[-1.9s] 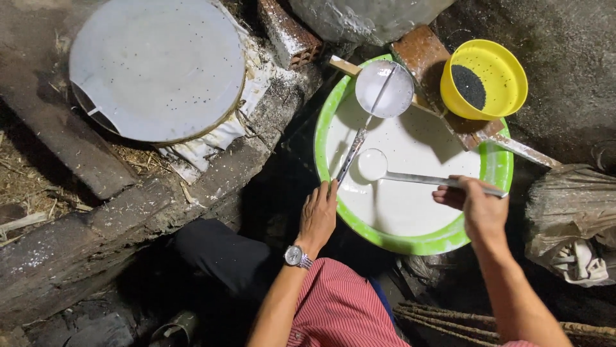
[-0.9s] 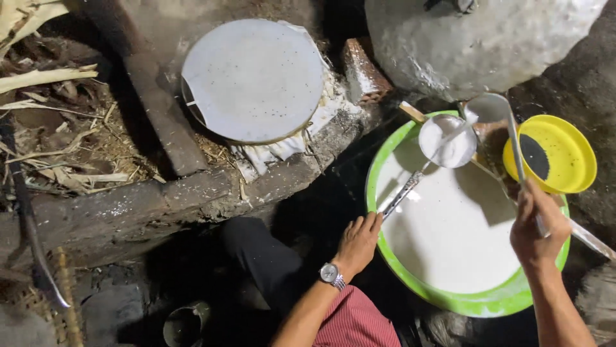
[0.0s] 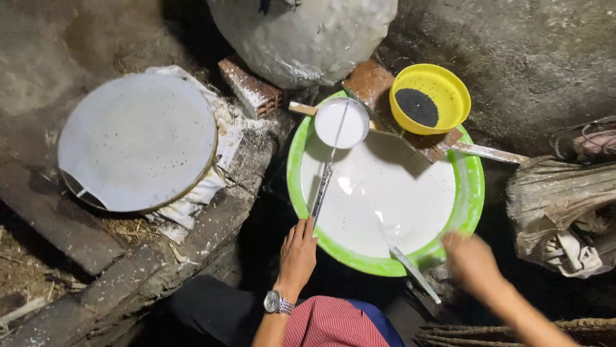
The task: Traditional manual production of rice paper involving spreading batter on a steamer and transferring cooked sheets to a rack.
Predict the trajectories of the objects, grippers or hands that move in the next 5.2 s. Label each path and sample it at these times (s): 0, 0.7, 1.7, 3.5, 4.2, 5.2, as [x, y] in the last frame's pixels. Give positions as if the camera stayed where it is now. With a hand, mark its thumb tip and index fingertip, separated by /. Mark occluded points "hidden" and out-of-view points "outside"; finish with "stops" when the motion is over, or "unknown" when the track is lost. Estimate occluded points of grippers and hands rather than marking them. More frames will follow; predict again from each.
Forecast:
long silver roller tube: hidden hidden outside [55, 169] [117, 135] [124, 141]
thin bamboo stick: hidden hidden hidden outside [164, 280] [188, 253]
left hand: [317, 238]/[311, 216] [322, 243]/[313, 217] outside outside outside/[198, 341] [226, 325]/[214, 302]
right hand: [447, 244]/[447, 242] [432, 79]/[428, 84] outside [156, 246]/[126, 198] [177, 217]/[145, 126] [184, 215]/[169, 145]

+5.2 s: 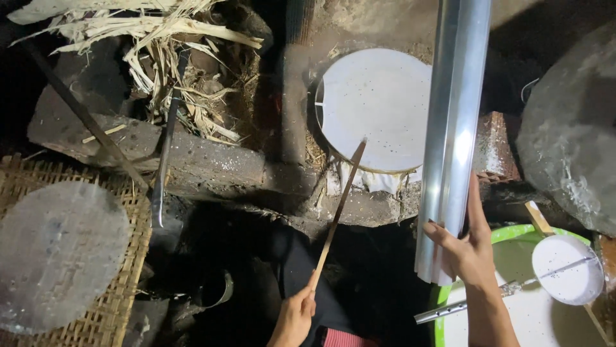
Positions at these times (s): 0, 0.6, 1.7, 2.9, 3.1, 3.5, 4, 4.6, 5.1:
large round metal spreading ladle: [549, 276] [549, 276] [549, 276] [549, 276] [549, 276] [549, 276] [549, 276] [565, 298] [521, 230]
long silver roller tube: [452, 140] [386, 115] [385, 119] [381, 154] [303, 126] [121, 247] [218, 179] [287, 160] [288, 165]
thin bamboo stick: [337, 220] [349, 139] [412, 96] outside hidden hidden hidden hidden hidden
round translucent rice paper sheet: [377, 109] [377, 109] [392, 104] [320, 97] [303, 95] [70, 183] [220, 134] [294, 121] [291, 118]
left hand: [310, 295]/[317, 270] [342, 178]/[348, 185] [370, 180]/[375, 151] outside [196, 303]/[183, 285] outside/[99, 296] [256, 307]/[207, 244] [295, 287]/[252, 215] [310, 279]/[252, 210]
right hand: [426, 226]/[472, 171] [367, 159]/[399, 132] [382, 152]/[384, 147] [388, 147]/[359, 127] [340, 197]/[304, 172] [208, 290]/[193, 239] [476, 305]/[512, 322] [485, 328]/[477, 327] [479, 304]/[474, 301]

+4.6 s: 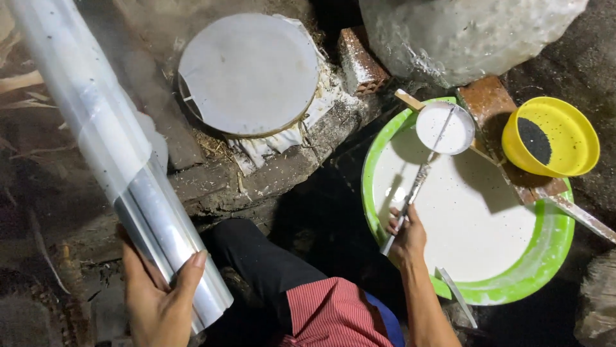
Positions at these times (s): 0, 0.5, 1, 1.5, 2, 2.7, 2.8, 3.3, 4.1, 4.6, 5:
large round metal spreading ladle: [438, 145] [382, 111] [283, 84] [278, 59] [253, 61] [251, 92] [257, 82] [230, 96] [245, 57] [215, 88] [245, 106]
long silver roller tube: [120, 154] [127, 158] [118, 147] [116, 148] [125, 134] [127, 134] [126, 134] [124, 139] [129, 135] [126, 139] [131, 142]
round translucent rice paper sheet: [101, 116] [96, 115] [89, 109] [84, 108] [94, 92] [96, 90] [96, 91] [93, 95] [98, 88] [93, 91] [99, 94]
left hand: [197, 257]/[126, 222] [203, 243]/[125, 218] [194, 229]/[120, 209] [190, 223]/[118, 205] [195, 210]/[128, 189] [191, 207]/[124, 188] [190, 208]/[122, 188] [186, 211]/[120, 191] [188, 205]/[123, 187] [187, 208]/[120, 186] [190, 215]/[126, 192]
right hand: [409, 203]/[405, 205] [395, 186]/[391, 187] [321, 145]/[320, 154] [326, 107]/[329, 101] [290, 124]/[294, 115] [287, 148]/[288, 138] [289, 138]/[291, 128] [269, 151]/[270, 141] [279, 105]/[275, 99] [259, 139]/[260, 131] [283, 162]/[285, 151]

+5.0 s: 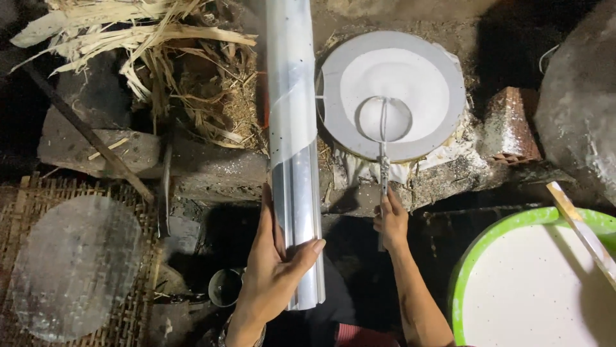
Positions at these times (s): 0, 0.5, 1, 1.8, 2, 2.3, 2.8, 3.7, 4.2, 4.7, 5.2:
large round metal spreading ladle: [383, 133] [427, 114] [397, 71] [398, 122] [504, 150] [602, 281] [592, 276] [592, 276] hidden hidden hidden
long silver roller tube: [294, 145] [297, 140] [302, 132] [300, 132] [307, 138] [312, 135] [313, 133] [288, 113] [266, 102] [247, 159] outside
large domed grey lid: [580, 106] [580, 106] [580, 106] [580, 106] [580, 106] [580, 106] [580, 106] [415, 77] [360, 87] outside hidden
round translucent rice paper sheet: [292, 92] [295, 87] [300, 81] [298, 77] [305, 88] [306, 78] [311, 72] [287, 54] [256, 49] [47, 251] [0, 337]
left hand: [318, 241]/[265, 183] [321, 236]/[266, 179] [325, 228]/[271, 174] [322, 238]/[273, 180] [328, 244]/[285, 182] [327, 239]/[282, 179] [334, 239]/[295, 178] [303, 212]/[264, 151] [286, 204]/[242, 152] outside outside
right hand: [384, 197]/[388, 185] [425, 178]/[427, 168] [406, 123]/[402, 114] [408, 182]/[409, 172] [454, 216]/[463, 205] [498, 309]/[507, 303] outside [449, 81]/[458, 80] [414, 89]/[425, 94] [354, 179]/[347, 169] outside

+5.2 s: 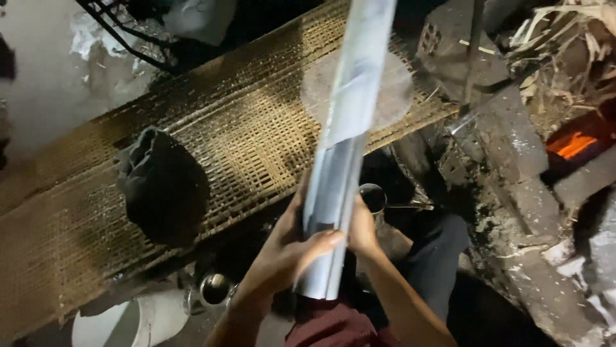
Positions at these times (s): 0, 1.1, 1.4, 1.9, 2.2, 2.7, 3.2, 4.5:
long silver roller tube: [345, 140] [271, 115] [280, 109] [270, 143] [269, 152] [243, 162] [212, 168] [254, 104]
round translucent rice paper sheet: [358, 77] [275, 56] [285, 48] [282, 103] [243, 93] [209, 120] [180, 137] [180, 137]
left hand: [339, 236]/[317, 163] [274, 175]/[250, 149] [282, 165]/[258, 142] [283, 185]/[256, 173] [286, 194]/[258, 184] [260, 215]/[248, 210] [224, 219]/[212, 216] [265, 221]/[258, 208]
right hand: [351, 201]/[344, 197] [299, 147]/[300, 154] [309, 135]/[314, 141] [311, 158]/[321, 160] [319, 162]/[326, 161] [240, 204]/[230, 186] [219, 211]/[206, 196] [278, 168]/[282, 162]

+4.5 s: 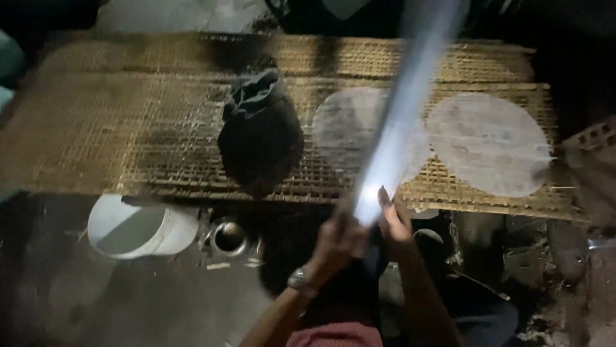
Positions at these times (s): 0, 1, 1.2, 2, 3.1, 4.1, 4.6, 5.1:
long silver roller tube: [404, 111] [463, 206] [455, 195] [481, 167] [440, 121] [440, 125] [438, 122] [437, 120]
woven bamboo drying rack: [269, 140] [261, 124] [250, 113] [320, 149] stops
dark grey cloth: [260, 130] [260, 130] [260, 130] [260, 130] [360, 117] [359, 161] [266, 192] [230, 123]
left hand: [356, 227]/[353, 209] [174, 157]/[175, 142] [149, 164]/[140, 139] [424, 189]/[416, 195] [373, 125]/[373, 113] [297, 163]/[295, 168] [290, 180]/[282, 184] [270, 111]/[257, 98]
right hand: [388, 182]/[384, 175] [425, 265]/[430, 254] [416, 260]/[422, 244] [455, 207]/[478, 206] [430, 161]/[460, 143] [427, 158]/[460, 139] [425, 162]/[458, 146] [423, 150]/[454, 142]

